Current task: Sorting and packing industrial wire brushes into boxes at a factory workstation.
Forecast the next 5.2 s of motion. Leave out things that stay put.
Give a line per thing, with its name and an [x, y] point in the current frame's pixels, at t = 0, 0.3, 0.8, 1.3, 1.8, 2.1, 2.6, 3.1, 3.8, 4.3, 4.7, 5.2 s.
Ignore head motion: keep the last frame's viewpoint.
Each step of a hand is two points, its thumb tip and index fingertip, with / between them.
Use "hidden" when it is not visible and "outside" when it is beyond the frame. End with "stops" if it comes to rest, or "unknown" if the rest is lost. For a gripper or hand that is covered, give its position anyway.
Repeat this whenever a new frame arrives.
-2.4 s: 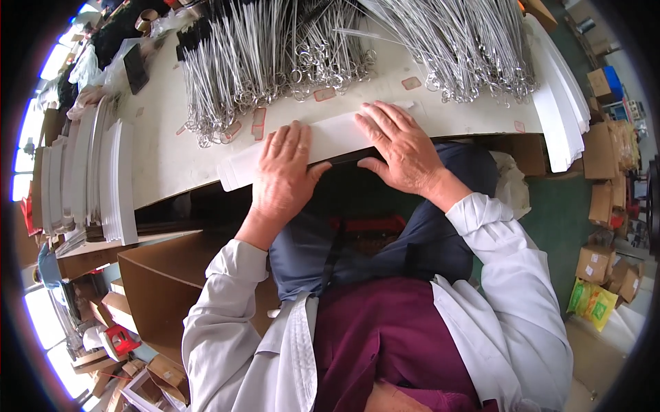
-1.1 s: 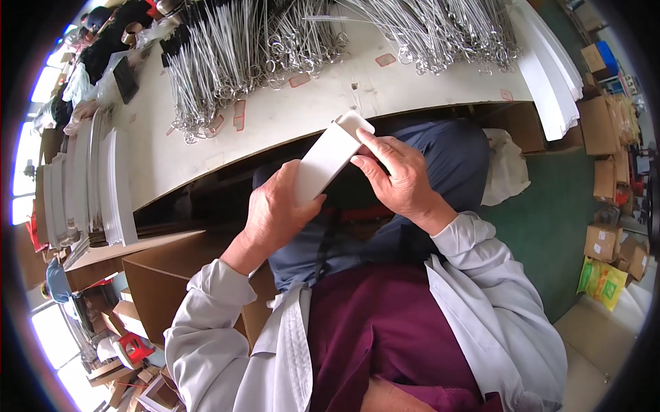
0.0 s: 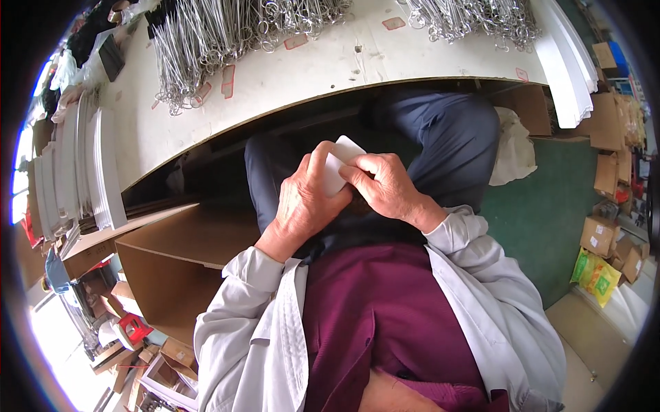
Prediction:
long white paper box: [336, 170] [337, 173] [335, 185] [343, 184] [338, 189] [332, 186] [295, 187] [136, 155] [137, 142] stops
left hand: [346, 185]/[331, 142] [348, 185]/[335, 150] [351, 189]/[326, 154] [352, 191]/[332, 164] [355, 194]/[331, 167] [347, 189]/[327, 162] [300, 207]/[277, 181] [139, 126]/[124, 131] [138, 135]/[123, 133] [160, 27]/[154, 2] outside outside
right hand: [341, 171]/[345, 172] [346, 171]/[350, 144] [341, 171]/[343, 177] [345, 167]/[348, 172] [344, 178]/[345, 173] [335, 188]/[331, 160] [334, 151]/[330, 132] [434, 87]/[435, 78] [513, 15]/[509, 12] [512, 8]/[512, 8] [524, 0]/[520, 0] outside

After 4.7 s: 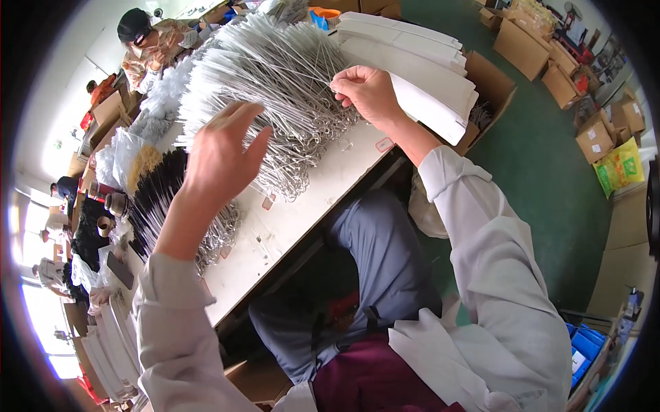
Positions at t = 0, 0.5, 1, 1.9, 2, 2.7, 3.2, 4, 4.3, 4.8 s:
bunch of white-bristled wire brushes: [301, 68] [278, 70] [288, 68] [272, 209] [279, 216] [279, 223] [264, 224] [252, 249] [246, 254] [184, 275]
bunch of black-tipped wire brushes: hidden hidden hidden hidden hidden hidden hidden [167, 283] [159, 287] [120, 282]
left hand: [262, 132]/[257, 109] [299, 82]/[306, 99] [195, 86]/[212, 87] [257, 270]/[287, 271] [251, 279]/[279, 277] [285, 298]/[294, 297] [178, 309]/[172, 307] [194, 294]/[188, 296] [177, 301]/[177, 304] [114, 301]/[117, 300]
right hand: [333, 82]/[334, 82] [296, 123]/[298, 108] [293, 104]/[299, 81] [253, 195]/[248, 210] [265, 188]/[260, 206] [268, 199]/[262, 208] [264, 221]/[264, 233] [252, 249]/[257, 260] [243, 253]/[249, 265] [172, 264]/[172, 275]

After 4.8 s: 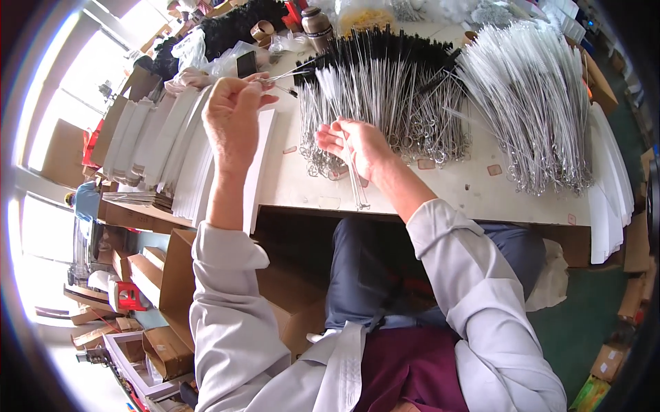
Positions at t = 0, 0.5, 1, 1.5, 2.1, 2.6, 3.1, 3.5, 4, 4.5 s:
long white paper box: [256, 170] [256, 170] [256, 170] [256, 170] [256, 170] [252, 165] [253, 159] [256, 165] [261, 169] [306, 196]
bunch of white-bristled wire brushes: [344, 139] [369, 94] [358, 228] [373, 211] [389, 217] [398, 221] [395, 234] [378, 260] [394, 261] [381, 240]
bunch of black-tipped wire brushes: [287, 75] [247, 140] [337, 222] [361, 211] [379, 214] [391, 218] [390, 232] [371, 260] [387, 262] [378, 243]
left hand: [253, 83]/[258, 87] [151, 117]/[171, 108] [289, 147]/[285, 150] [297, 160]/[296, 158] [315, 174]/[314, 172] [276, 190]/[255, 180] [259, 197]/[258, 194] [285, 183]/[296, 170] [305, 197]/[312, 181] [346, 212]/[357, 209]
right hand: [342, 118]/[334, 126] [369, 98]/[360, 118] [346, 195]/[342, 219] [381, 215]/[374, 228] [395, 229]/[392, 217] [407, 233]/[402, 233] [405, 242]/[400, 248] [391, 268]/[387, 274] [406, 268]/[405, 270] [387, 251]/[393, 259]

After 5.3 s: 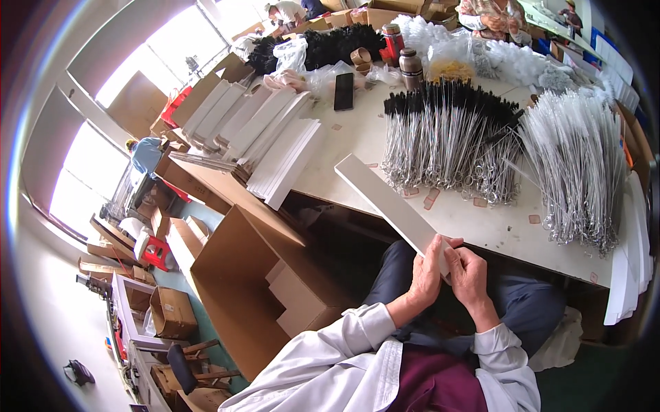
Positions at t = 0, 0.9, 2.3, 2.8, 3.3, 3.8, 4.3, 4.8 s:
long white paper box: [394, 211] [443, 275] [456, 287] [456, 289] [463, 289] [470, 290] [469, 296] [465, 300]
left hand: [435, 239]/[454, 242] [434, 289]/[446, 263] [440, 308]/[442, 282] [441, 310]/[442, 282] [448, 314]/[454, 279] [455, 313]/[467, 281] [453, 315]/[462, 291] [455, 320]/[457, 289]
right hand: [450, 249]/[451, 260] [489, 267]/[480, 267] [467, 290]/[469, 278] [454, 302]/[468, 278] [472, 295]/[474, 282] [475, 299]/[473, 286] [469, 299]/[468, 294] [456, 302]/[460, 304]

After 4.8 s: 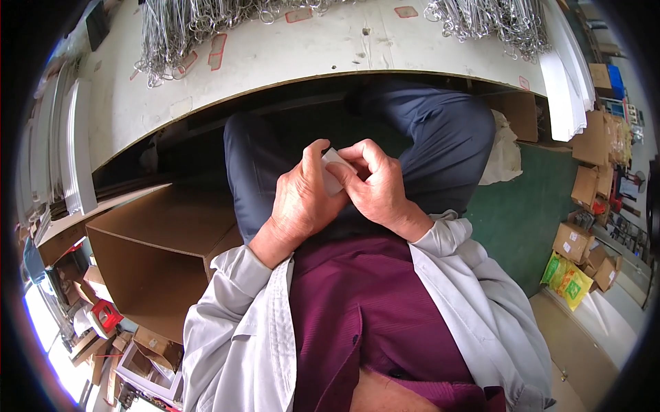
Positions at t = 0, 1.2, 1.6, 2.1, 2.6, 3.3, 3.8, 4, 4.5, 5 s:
long white paper box: [333, 173] [313, 169] [254, 201] [63, 158] [66, 141] stops
single white-bristled wire brush: hidden hidden hidden hidden [544, 63] [544, 63] [513, 30] outside hidden hidden
long white paper box: hidden hidden hidden hidden [565, 90] [553, 76] [553, 77] [556, 76] [595, 98] [425, 6]
left hand: [348, 180]/[326, 142] [333, 175]/[317, 145] [257, 204]/[250, 189] [80, 143]/[77, 142] [95, 119]/[83, 109] [484, 46]/[504, 38] [529, 27]/[526, 24] [537, 9]/[532, 2] outside [506, 101]/[555, 71]
right hand: [333, 161]/[341, 159] [330, 173]/[324, 148] [332, 132]/[326, 114] [350, 98]/[348, 95] [537, 114]/[555, 110] [547, 108]/[564, 100] [548, 109]/[562, 98] [552, 111]/[565, 99] [592, 149]/[603, 140] [514, 124]/[543, 91]

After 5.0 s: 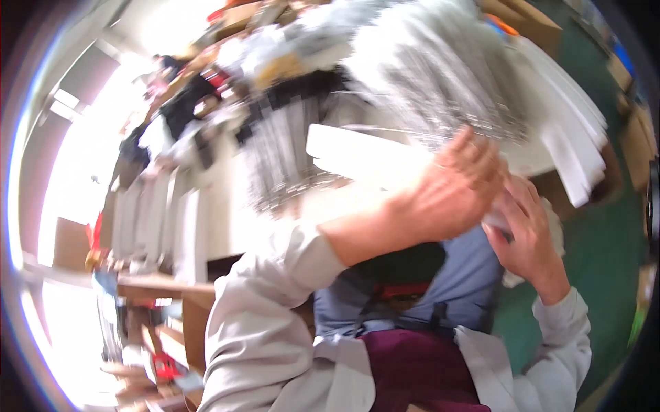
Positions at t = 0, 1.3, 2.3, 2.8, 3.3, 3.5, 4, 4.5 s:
long white paper box: [397, 170] [315, 252] [317, 258] [322, 261] [327, 260] [333, 260] [339, 253] [325, 238]
left hand: [481, 208]/[507, 159] [357, 239]/[348, 217] [359, 249]/[351, 222] [365, 258]/[359, 230] [373, 259]/[369, 234] [372, 262]/[368, 237] [365, 263]/[358, 234] [343, 248]/[330, 215]
right hand: [497, 221]/[498, 187] [381, 229]/[388, 195] [379, 232]/[383, 230] [385, 230]/[383, 237] [384, 259]/[372, 224] [386, 259]/[373, 227] [383, 259]/[368, 225] [380, 237]/[366, 206]

